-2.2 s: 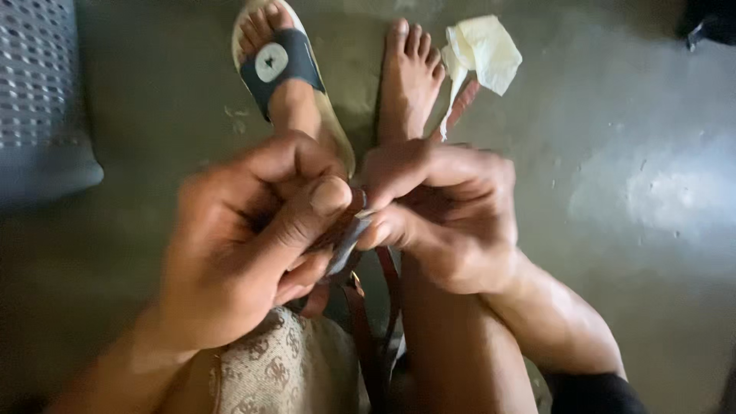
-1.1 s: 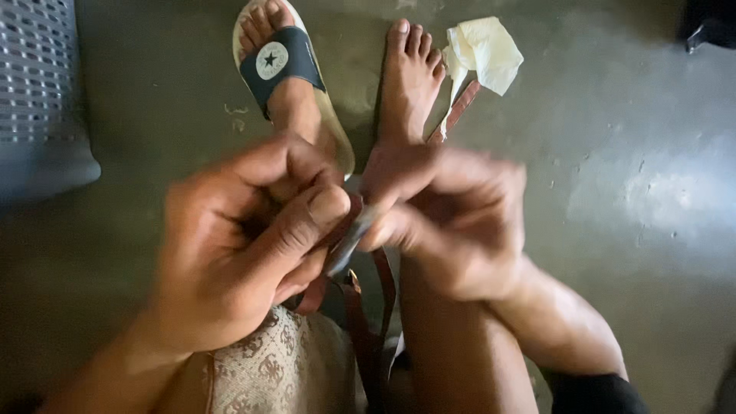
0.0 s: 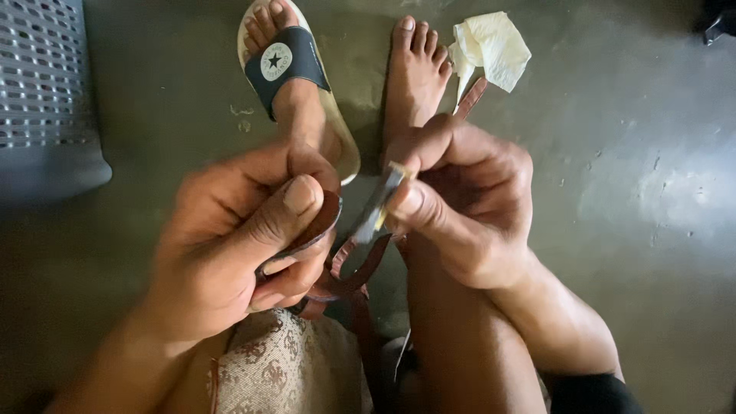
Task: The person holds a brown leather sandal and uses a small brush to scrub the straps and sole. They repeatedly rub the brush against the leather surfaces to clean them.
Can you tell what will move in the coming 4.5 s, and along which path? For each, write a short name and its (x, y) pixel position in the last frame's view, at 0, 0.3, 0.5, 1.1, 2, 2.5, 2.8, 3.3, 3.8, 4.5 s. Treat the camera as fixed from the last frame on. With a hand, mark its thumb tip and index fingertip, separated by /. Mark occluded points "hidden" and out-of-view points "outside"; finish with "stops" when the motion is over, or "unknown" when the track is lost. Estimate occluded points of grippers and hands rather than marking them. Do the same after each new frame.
brown leather strap: (316, 228) (327, 228) (324, 234) (312, 235) (319, 233) (322, 223) (322, 228) (312, 227) (319, 225) (297, 219)
small folded gray and yellow sandpaper: (378, 204) (331, 258) (343, 240) (341, 233) (348, 222) (359, 189) (345, 223) (354, 195) (351, 209) (367, 195)
left hand: (308, 192)/(326, 224) (321, 191)/(325, 220) (322, 198)/(333, 228) (314, 192)/(327, 224) (319, 208)/(338, 225) (312, 192)/(307, 211) (314, 194)/(308, 220) (305, 186)/(311, 209) (311, 196)/(323, 217) (290, 174)/(314, 208)
right hand: (395, 194)/(398, 190) (362, 225)/(364, 214) (357, 234)/(361, 221) (353, 217)/(349, 210) (363, 215)/(362, 204) (370, 180)/(376, 170) (358, 213)/(357, 192) (364, 172)/(369, 174) (364, 179)/(369, 197) (382, 182)/(381, 172)

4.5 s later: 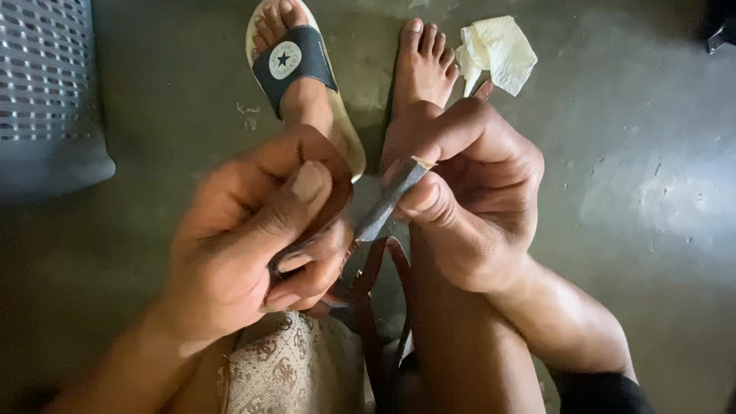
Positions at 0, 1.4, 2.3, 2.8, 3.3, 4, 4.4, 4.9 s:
brown leather strap: (321, 221) (313, 203) (283, 185) (346, 197) (345, 217) (316, 221) (300, 227) (288, 222)
small folded gray and yellow sandpaper: (391, 199) (367, 147) (335, 209) (368, 183) (359, 225) (343, 217) (341, 188) (325, 200)
left hand: (317, 177)/(337, 210) (307, 152)/(321, 192) (267, 128)/(298, 190) (336, 181)/(352, 151) (353, 187)/(350, 209) (330, 160)/(335, 182) (315, 158)/(330, 194) (312, 148)/(319, 195)
right hand: (409, 187)/(403, 176) (387, 138)/(405, 142) (344, 230)/(350, 189) (373, 201)/(396, 172) (377, 234)/(370, 210) (348, 226)/(343, 241) (349, 201)/(359, 225) (319, 219)/(303, 239)

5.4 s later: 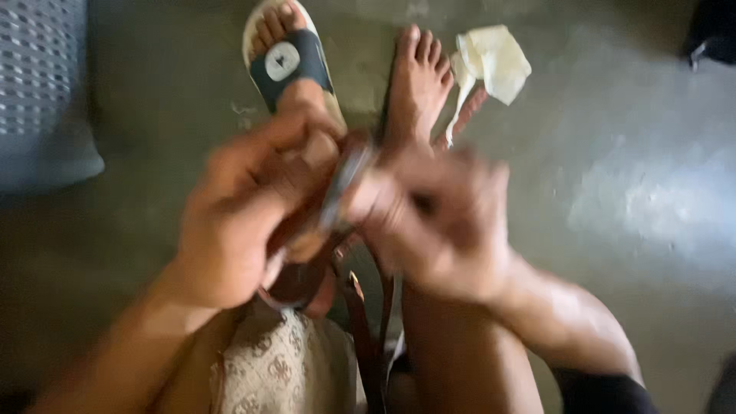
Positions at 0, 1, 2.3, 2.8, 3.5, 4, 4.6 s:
brown leather strap: (301, 221) (285, 224) (292, 215) (290, 222) (288, 213) (288, 233) (290, 225)
small folded gray and yellow sandpaper: (343, 186) (353, 174) (423, 123) (327, 183) (348, 143) (325, 218) (399, 155)
left hand: (322, 152)/(334, 194) (322, 153)/(325, 188) (320, 149)/(328, 183) (319, 167)/(327, 201) (308, 151)/(320, 175) (322, 173)/(337, 202) (316, 163)/(345, 186)
right hand: (353, 195)/(360, 217) (357, 183)/(356, 205) (438, 122)/(412, 176) (338, 194)/(318, 221) (362, 156)/(375, 199) (330, 228)/(333, 235) (416, 161)/(417, 201)

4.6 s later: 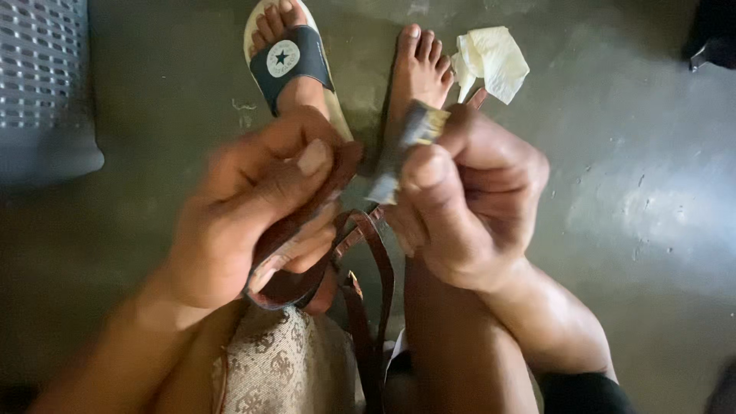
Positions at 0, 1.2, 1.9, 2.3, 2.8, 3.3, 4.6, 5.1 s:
brown leather strap: (294, 221) (288, 210) (285, 234) (288, 223) (278, 233) (276, 212) (285, 199) (287, 219)
small folded gray and yellow sandpaper: (405, 152) (368, 110) (315, 206) (336, 171) (311, 222) (347, 148) (350, 124) (307, 210)
left hand: (322, 159)/(349, 182) (314, 141)/(322, 175) (316, 155)/(324, 191) (311, 163)/(319, 186) (320, 154)/(324, 201) (319, 149)/(310, 196) (316, 131)/(307, 173) (321, 143)/(320, 193)
right hand: (423, 158)/(421, 198) (380, 116)/(395, 170) (331, 209)/(365, 240) (351, 173)/(378, 232) (320, 237)/(328, 241) (360, 152)/(361, 186) (358, 132)/(372, 176) (336, 213)/(331, 238)

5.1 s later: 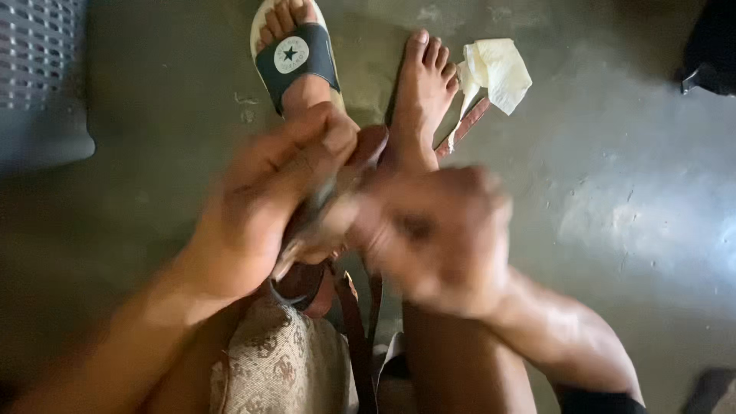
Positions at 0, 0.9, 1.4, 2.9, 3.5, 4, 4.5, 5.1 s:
brown leather strap: (302, 219) (302, 213) (303, 194) (307, 196) (293, 196) (327, 204) (348, 207) (323, 193)
small folded gray and yellow sandpaper: (321, 209) (326, 191) (362, 128) (346, 214) (378, 184) (371, 229) (385, 188) (346, 190)
left hand: (343, 139)/(337, 192) (329, 126)/(325, 164) (326, 122)/(326, 157) (329, 113)/(325, 166) (311, 114)/(308, 164) (344, 132)/(337, 179) (361, 152)/(346, 183) (332, 127)/(323, 174)
right hand: (353, 213)/(342, 238) (350, 198)/(313, 241) (376, 139)/(374, 197) (378, 188)/(423, 219) (401, 206)/(380, 163) (382, 248)/(390, 209) (390, 199)/(418, 166) (349, 178)/(365, 198)

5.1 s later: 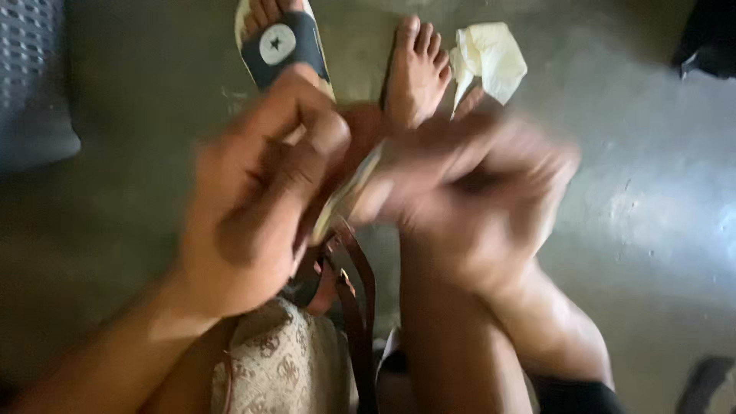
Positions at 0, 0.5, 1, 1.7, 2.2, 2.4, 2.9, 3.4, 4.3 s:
brown leather strap: (324, 195) (317, 210) (315, 202) (365, 206) (299, 186) (299, 183) (309, 186) (235, 193) (343, 194)
small folded gray and yellow sandpaper: (348, 192) (375, 153) (452, 118) (430, 120) (390, 150) (384, 158) (381, 162) (380, 171) (393, 233)
left hand: (333, 127)/(324, 175) (320, 148)/(317, 186) (328, 134)/(320, 179) (377, 169)/(373, 209) (301, 125)/(331, 151) (304, 113)/(319, 160) (306, 115)/(325, 160) (244, 89)/(281, 161) (336, 147)/(336, 160)
right hand: (352, 179)/(368, 199) (384, 152)/(420, 140) (475, 105)/(494, 84) (400, 225)/(414, 80) (375, 160)/(396, 82) (368, 175)/(380, 140) (377, 162)/(373, 128) (378, 184)/(389, 136) (416, 247)/(402, 214)

